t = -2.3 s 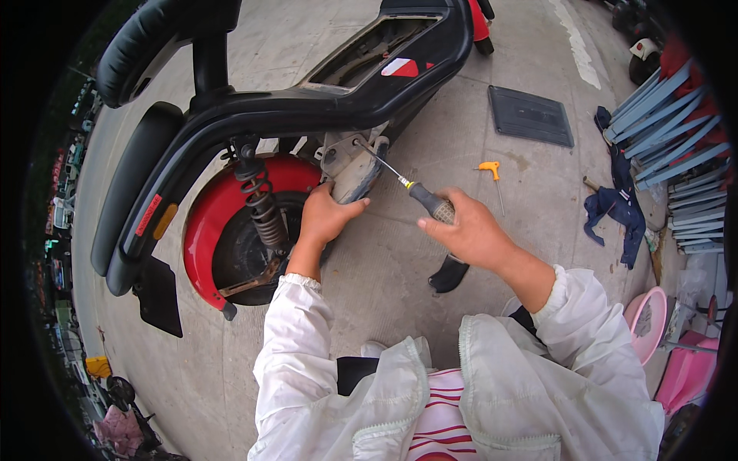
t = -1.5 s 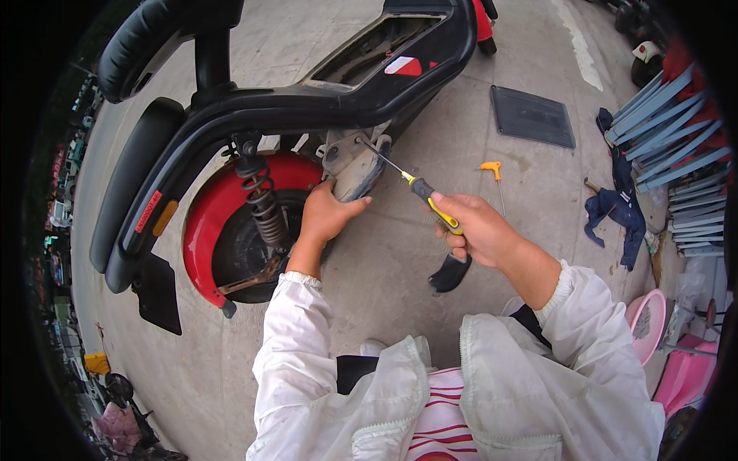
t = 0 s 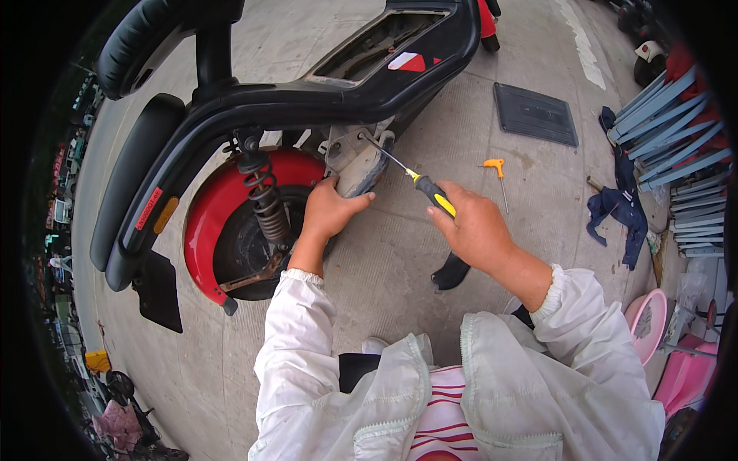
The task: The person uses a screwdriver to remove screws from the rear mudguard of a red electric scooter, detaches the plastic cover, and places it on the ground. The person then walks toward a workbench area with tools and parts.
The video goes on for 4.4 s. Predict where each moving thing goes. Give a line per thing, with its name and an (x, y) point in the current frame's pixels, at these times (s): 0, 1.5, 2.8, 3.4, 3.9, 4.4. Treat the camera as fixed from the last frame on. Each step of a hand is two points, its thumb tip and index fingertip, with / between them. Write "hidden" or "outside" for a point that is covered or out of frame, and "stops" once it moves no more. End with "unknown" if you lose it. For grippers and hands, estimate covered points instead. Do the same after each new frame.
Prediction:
yellow and black screwdriver: (415, 177) (411, 182) (526, 196) (527, 185) (519, 289) (476, 428)
right hand: (434, 206)/(442, 193) (427, 209)/(446, 218) (531, 209)/(537, 200) (529, 195)/(536, 188) (507, 209)/(513, 203) (492, 429)/(486, 422)

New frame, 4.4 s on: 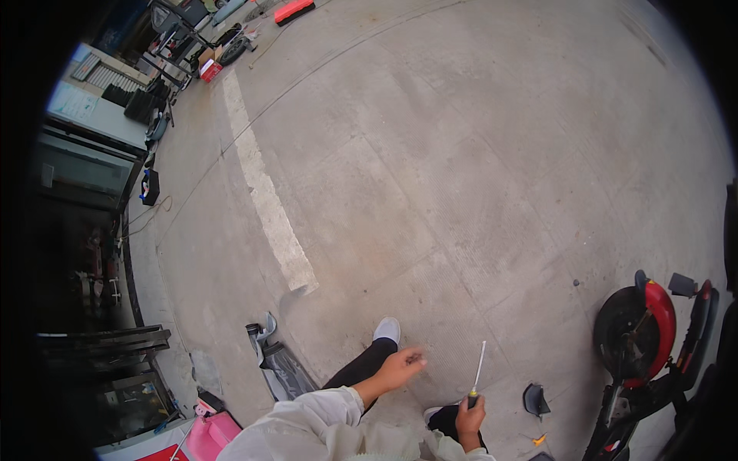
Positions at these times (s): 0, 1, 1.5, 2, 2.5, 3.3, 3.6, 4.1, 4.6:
yellow and black screwdriver: (475, 386) (504, 194) (291, 17) (262, 32) (245, 24) (235, 0) outside outside (220, 20)
left hand: (418, 358)/(418, 352) (179, 309)/(182, 310) (144, 250)/(147, 254) (133, 158)/(139, 160) (141, 134)/(144, 137) (159, 84)/(162, 87) (162, 61)/(164, 65) (162, 68)/(164, 70) (181, 41)/(183, 43)
right hand: (471, 400)/(480, 398) (369, 237)/(391, 255) (278, 31)/(295, 35) (251, 45)/(266, 45) (235, 33)/(246, 33) (225, 10)/(231, 9) (233, 1)/(239, 0) outside (217, 20)/(221, 20)

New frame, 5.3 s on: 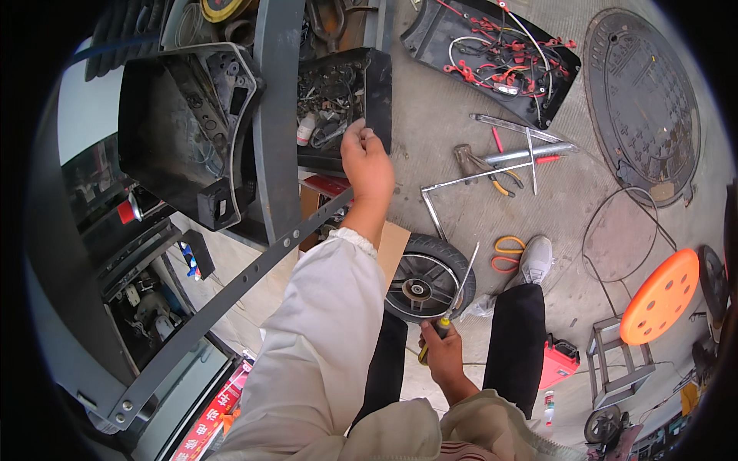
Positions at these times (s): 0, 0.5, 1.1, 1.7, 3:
left hand: (370, 132)/(361, 121) (346, 135)/(332, 126) (358, 128)/(342, 113) (340, 123)/(338, 121) (355, 110)/(351, 111)
right hand: (422, 324)/(423, 326) (424, 321)/(423, 324) (435, 314)/(433, 318) stops

